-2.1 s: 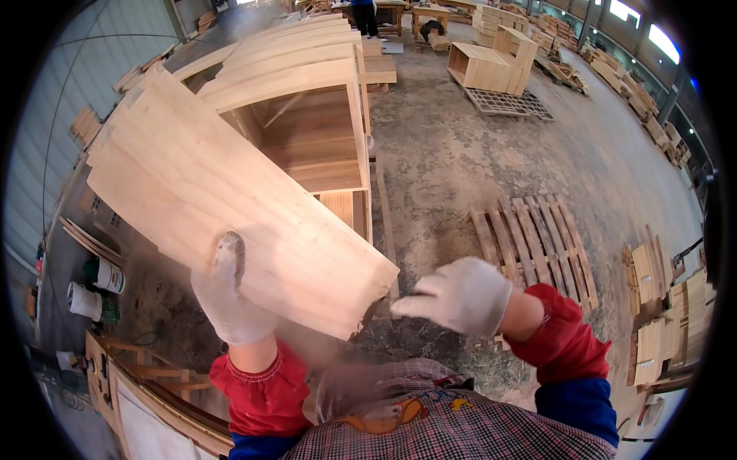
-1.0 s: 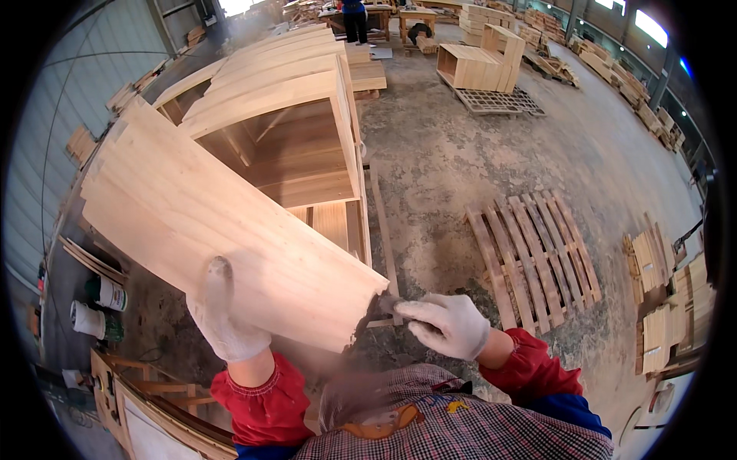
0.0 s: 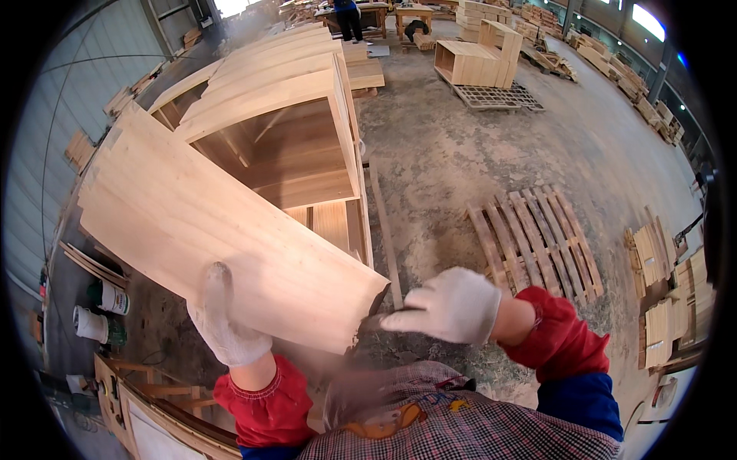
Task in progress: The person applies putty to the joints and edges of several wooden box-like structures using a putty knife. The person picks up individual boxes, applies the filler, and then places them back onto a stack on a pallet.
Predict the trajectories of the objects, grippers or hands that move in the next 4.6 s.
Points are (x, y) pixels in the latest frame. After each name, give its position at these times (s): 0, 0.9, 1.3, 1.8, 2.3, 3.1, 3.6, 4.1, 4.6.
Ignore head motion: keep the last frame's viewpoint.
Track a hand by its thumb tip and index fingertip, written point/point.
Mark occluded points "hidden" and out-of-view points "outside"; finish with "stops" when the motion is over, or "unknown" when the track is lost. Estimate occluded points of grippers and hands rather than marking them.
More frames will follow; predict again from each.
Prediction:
open rectangular wooden box frame: (225, 233) (220, 237) (218, 240) (217, 239) (220, 236) (248, 220) (248, 226) (247, 230) (247, 232)
putty knife with wooden handle: (389, 322) (411, 292) (408, 301) (426, 263) (394, 329) (305, 260) (237, 255) (240, 260) (256, 250)
left hand: (258, 288)/(208, 268) (253, 294)/(213, 274) (251, 296)/(207, 278) (251, 299)/(205, 280) (252, 295)/(217, 270) (310, 289)/(316, 277) (326, 302)/(308, 276) (322, 308)/(319, 282) (323, 312)/(324, 290)
right hand: (421, 317)/(387, 320) (427, 304)/(411, 290) (424, 314)/(409, 302) (450, 275)/(422, 271) (434, 326)/(393, 322) (348, 298)/(303, 257) (279, 302)/(231, 250) (285, 306)/(237, 258) (303, 298)/(256, 249)

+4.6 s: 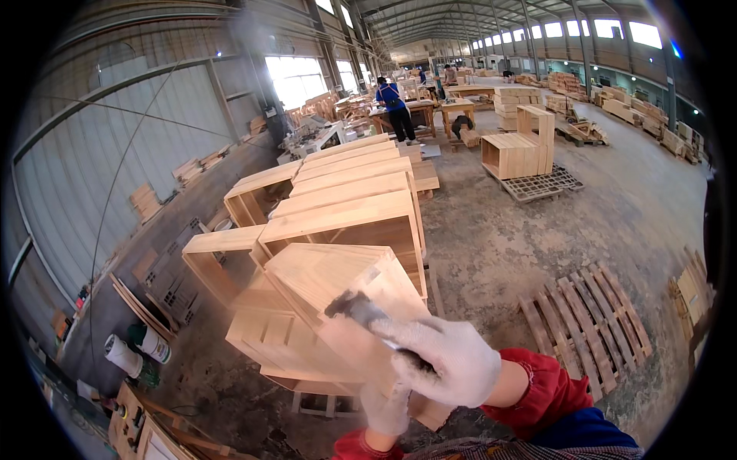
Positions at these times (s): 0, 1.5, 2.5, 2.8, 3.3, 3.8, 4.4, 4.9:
open rectangular wooden box frame: (348, 316) (365, 327) (366, 328) (367, 326) (366, 324) (365, 326) (361, 322) (367, 328)
putty knife with wooden handle: (378, 324) (404, 272) (416, 272) (425, 263) (424, 283) (392, 316) (351, 338) (432, 266)
left hand: (404, 378)/(405, 363) (404, 385)/(405, 381) (400, 388)/(402, 378) (398, 388)/(398, 373) (394, 388)/(401, 388) (406, 389)/(404, 374) (405, 394)/(401, 383) (400, 388)/(402, 382)
right hand: (405, 357)/(381, 323) (440, 292)/(404, 263) (446, 289)/(420, 267) (461, 280)/(432, 261) (449, 308)/(428, 281) (417, 342)/(397, 314) (407, 366)/(357, 334) (469, 280)/(434, 263)

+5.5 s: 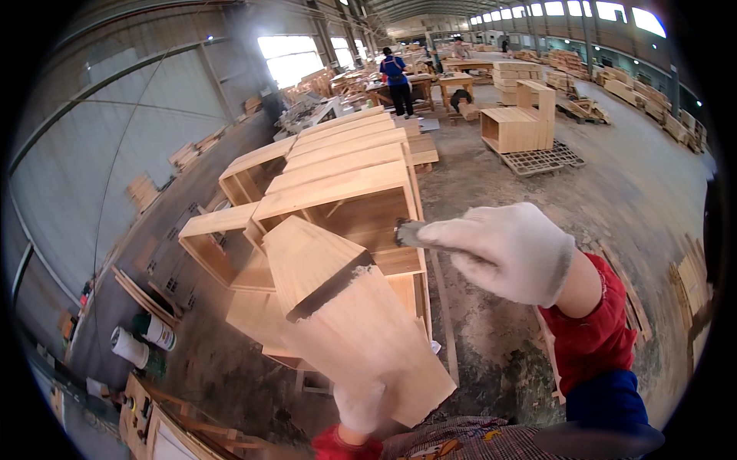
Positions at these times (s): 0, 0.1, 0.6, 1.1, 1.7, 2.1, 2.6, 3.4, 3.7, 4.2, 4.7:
open rectangular wooden box frame: (346, 313) (332, 322) (286, 344) (282, 350) (347, 291) (339, 280) (317, 259) (346, 256) stops
putty knife with wooden handle: (424, 236) (435, 250) (412, 275) (359, 280) (458, 310) (452, 301) (438, 396) (423, 262) stops
left hand: (377, 385)/(372, 368) (354, 398)/(349, 374) (241, 429)/(252, 425) (239, 408)/(245, 406) (241, 335)/(241, 330) (249, 304)/(247, 297) (243, 337)/(242, 312) (318, 257)/(329, 218) (318, 257)/(327, 219) (317, 250)/(327, 219) (316, 249)/(328, 219)
right hand: (463, 256)/(424, 231) (468, 260)/(432, 229) (410, 264)/(399, 259) (345, 276)/(348, 279) (453, 294)/(456, 296) (441, 294)/(442, 290) (453, 377)/(451, 380) (424, 284)/(426, 255) (426, 281)/(428, 253) stops

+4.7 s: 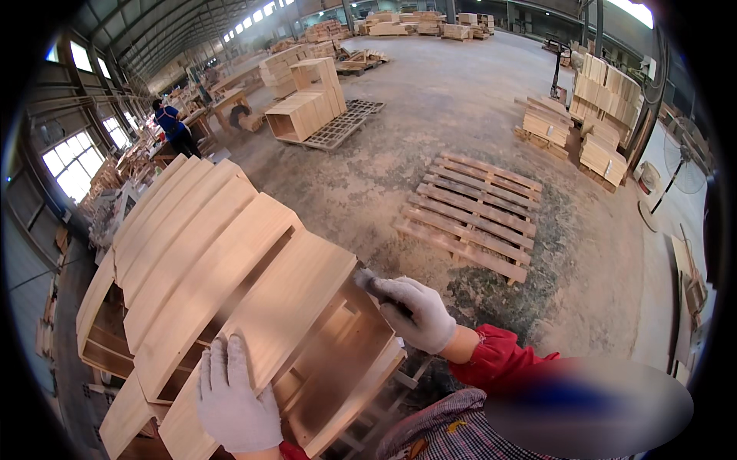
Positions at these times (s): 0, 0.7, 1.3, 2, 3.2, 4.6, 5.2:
open rectangular wooden box frame: (297, 354) (298, 355) (300, 355) (298, 353) (292, 353) (316, 356) (256, 443)
putty knife with wooden handle: (382, 292) (398, 269) (401, 251) (415, 263) (399, 341) (411, 339) (354, 443)
left hand: (252, 381)/(233, 339) (250, 381)/(232, 337) (255, 382)/(231, 339) (244, 382)/(225, 337) (181, 360)/(158, 334) (242, 404)/(228, 355) (189, 450)/(192, 435)
right hand: (389, 307)/(378, 285) (418, 290)/(396, 267) (425, 266)/(397, 243) (449, 268)/(416, 257) (406, 349)/(400, 335) (425, 346)/(414, 331) (362, 445)/(352, 431)

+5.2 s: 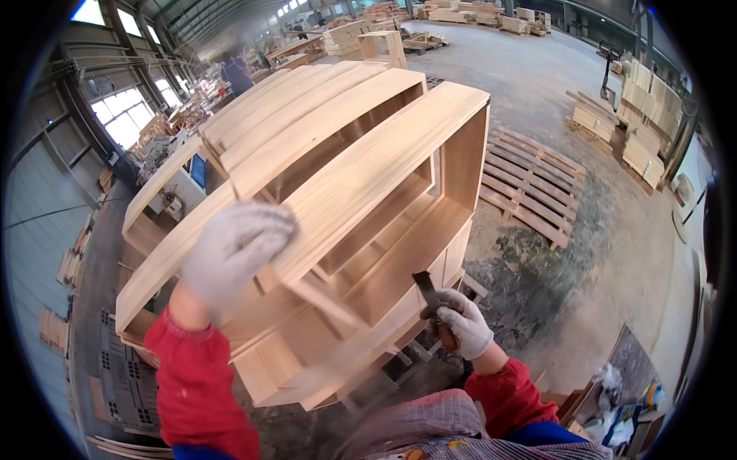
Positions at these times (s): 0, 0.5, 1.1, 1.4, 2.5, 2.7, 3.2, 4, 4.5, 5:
open rectangular wooden box frame: (374, 224) (364, 250) (353, 249) (349, 249) (352, 249) (351, 250) (348, 252) (339, 250) stops
putty knife with wooden handle: (434, 308) (346, 317) (336, 301) (332, 299) (331, 300) (333, 308) (330, 313) (378, 347) (373, 341) (371, 342)
left hand: (280, 239)/(289, 225) (296, 201)/(312, 183) (270, 182)/(311, 184) (263, 181)/(308, 184) (263, 182)/(308, 185) (264, 180)/(308, 187) (258, 178)/(304, 186) (222, 207)/(253, 170) (214, 187)/(272, 165) (209, 186)/(276, 169)
right hand: (443, 309)/(434, 294) (353, 327)/(345, 292) (350, 319)/(334, 297) (343, 321)/(330, 296) (351, 328)/(331, 301) (353, 337)/(333, 309) (352, 347)/(334, 315) (383, 360)/(380, 340) (378, 352)/(374, 337) (377, 355)/(373, 338)

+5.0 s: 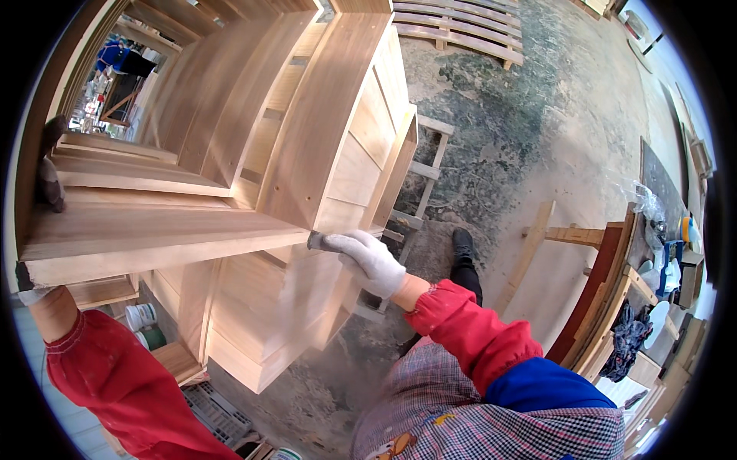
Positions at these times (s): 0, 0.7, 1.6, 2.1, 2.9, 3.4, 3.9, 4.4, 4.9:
open rectangular wooden box frame: (196, 144) (195, 113) (286, 22) outside outside outside outside outside outside
putty knife with wooden handle: (332, 245) (349, 234) (545, 182) (610, 127) (639, 97) (627, 31) (596, 7) outside outside
right hand: (350, 257)/(330, 238) (374, 253)/(347, 231) (547, 197)/(545, 169) (612, 120)/(612, 107) (641, 92)/(644, 98) (627, 26)/(627, 28) (594, 2)/(593, 5) outside outside

